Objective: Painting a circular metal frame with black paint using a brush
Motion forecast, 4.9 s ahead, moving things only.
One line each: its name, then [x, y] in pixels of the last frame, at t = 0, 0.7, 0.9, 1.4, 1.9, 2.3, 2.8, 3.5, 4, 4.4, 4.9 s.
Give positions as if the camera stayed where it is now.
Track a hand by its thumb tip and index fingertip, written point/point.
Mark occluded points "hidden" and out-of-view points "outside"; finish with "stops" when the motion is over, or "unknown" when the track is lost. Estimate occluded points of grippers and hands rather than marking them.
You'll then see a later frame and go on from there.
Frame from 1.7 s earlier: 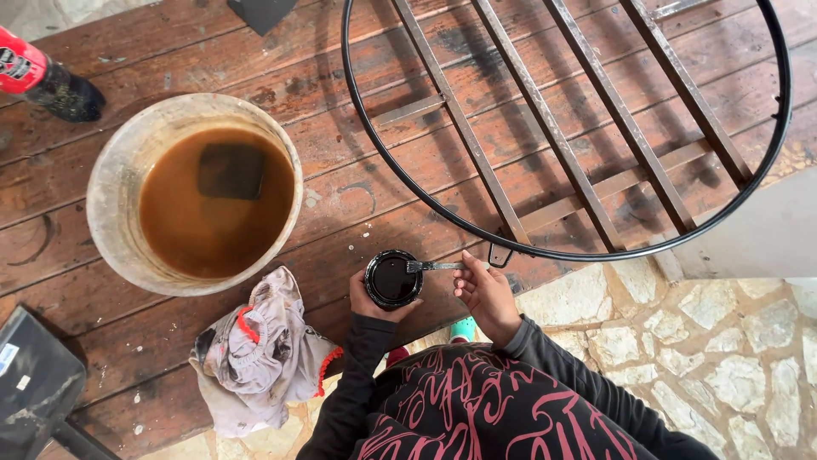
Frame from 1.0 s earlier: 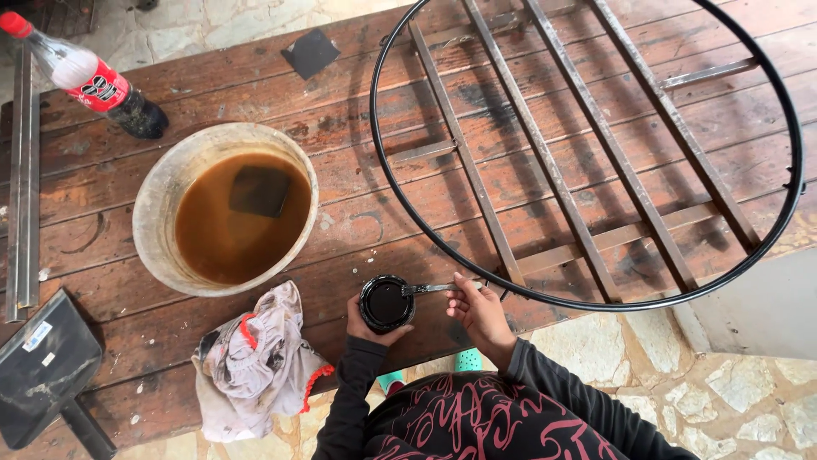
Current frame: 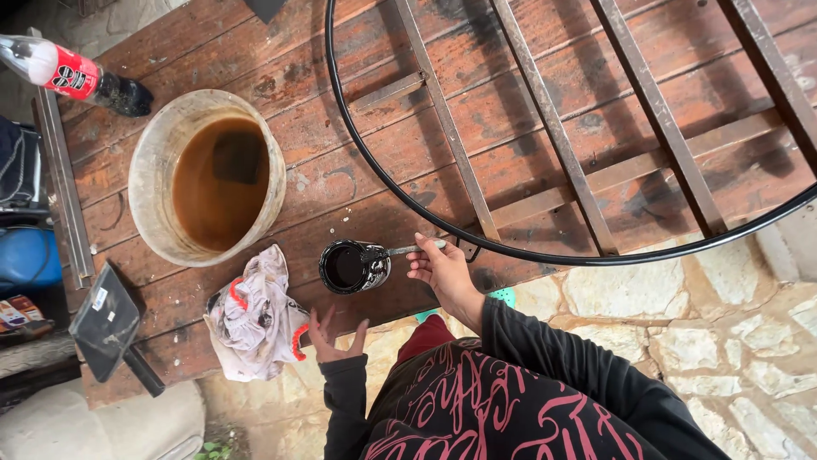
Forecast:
small paintbrush: [402, 250] [440, 205] [439, 191] [395, 142] [363, 74] [357, 71] [351, 72] [350, 69] [351, 98] [346, 70] [344, 80]
left hand: [362, 322]/[311, 309] [281, 307]/[282, 320] stops
right hand: [417, 237]/[419, 247] [471, 195]/[472, 203] [471, 183]/[472, 197] [414, 120]/[411, 134] [368, 53]/[371, 67] [359, 52]/[360, 64] [350, 54]/[355, 69] [350, 53]/[355, 68] [345, 75]/[350, 92] [340, 59]/[347, 69] [337, 60]/[347, 67]

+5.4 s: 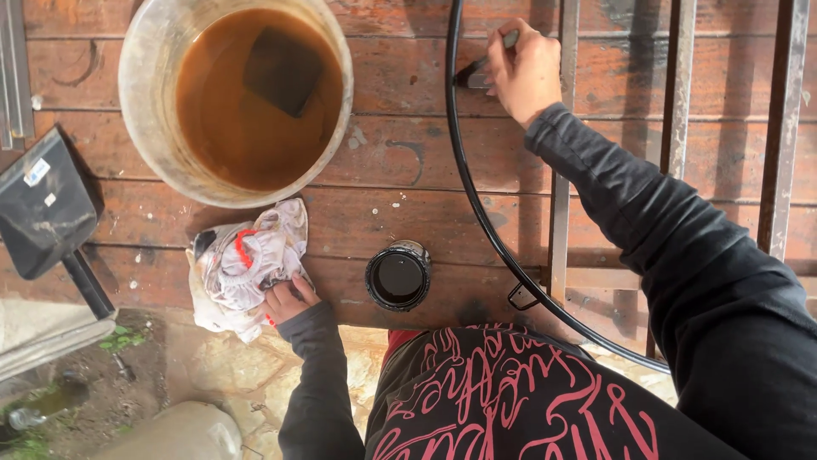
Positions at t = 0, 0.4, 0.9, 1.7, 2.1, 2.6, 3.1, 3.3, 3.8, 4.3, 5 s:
small paintbrush: [486, 59] [487, 61] [490, 62] [484, 74] [480, 52] [489, 58] [485, 72] [487, 72] [508, 63] [526, 63] [423, 274]
right hand: [494, 34]/[495, 47] [496, 30]/[494, 46] [499, 30]/[495, 47] [488, 48]/[488, 59] [479, 24]/[484, 35] [496, 26]/[498, 44] [491, 45]/[493, 62] [491, 43]/[492, 61] [518, 28]/[517, 41] [536, 28]/[533, 43] [418, 261]/[425, 271]

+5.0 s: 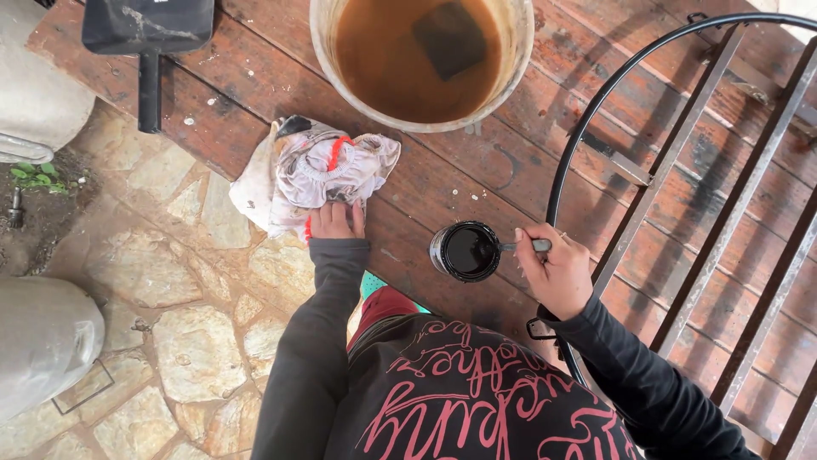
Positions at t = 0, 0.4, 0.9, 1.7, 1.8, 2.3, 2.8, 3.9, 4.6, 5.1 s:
small paintbrush: [517, 247] [511, 243] [512, 257] [495, 294] [494, 306] [501, 307] [688, 247] [660, 157] [626, 143] [632, 135]
right hand: [521, 233]/[519, 245] [520, 234]/[520, 244] [525, 257]/[522, 252] [507, 304]/[506, 301] [502, 309]/[505, 303] [508, 314]/[509, 310] [722, 245]/[709, 246] [686, 142]/[675, 152] [642, 128]/[636, 142] [653, 124]/[644, 133]

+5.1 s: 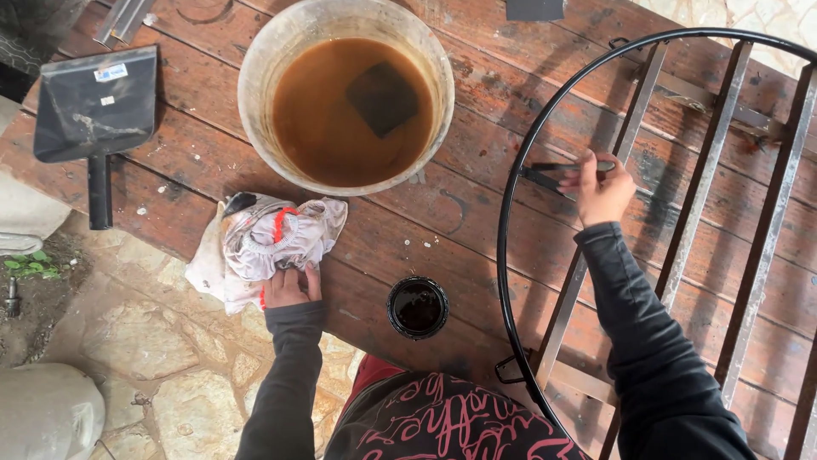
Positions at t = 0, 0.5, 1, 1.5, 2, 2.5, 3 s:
small paintbrush: [569, 166] [619, 193] [614, 187] [633, 188] [615, 197] [629, 202] [634, 200]
right hand: [586, 155]/[581, 162] [640, 175]/[631, 187] [628, 175]/[622, 184] [650, 175]/[649, 179] [643, 184]/[630, 192] [653, 184]/[647, 192] [659, 182]/[653, 190]

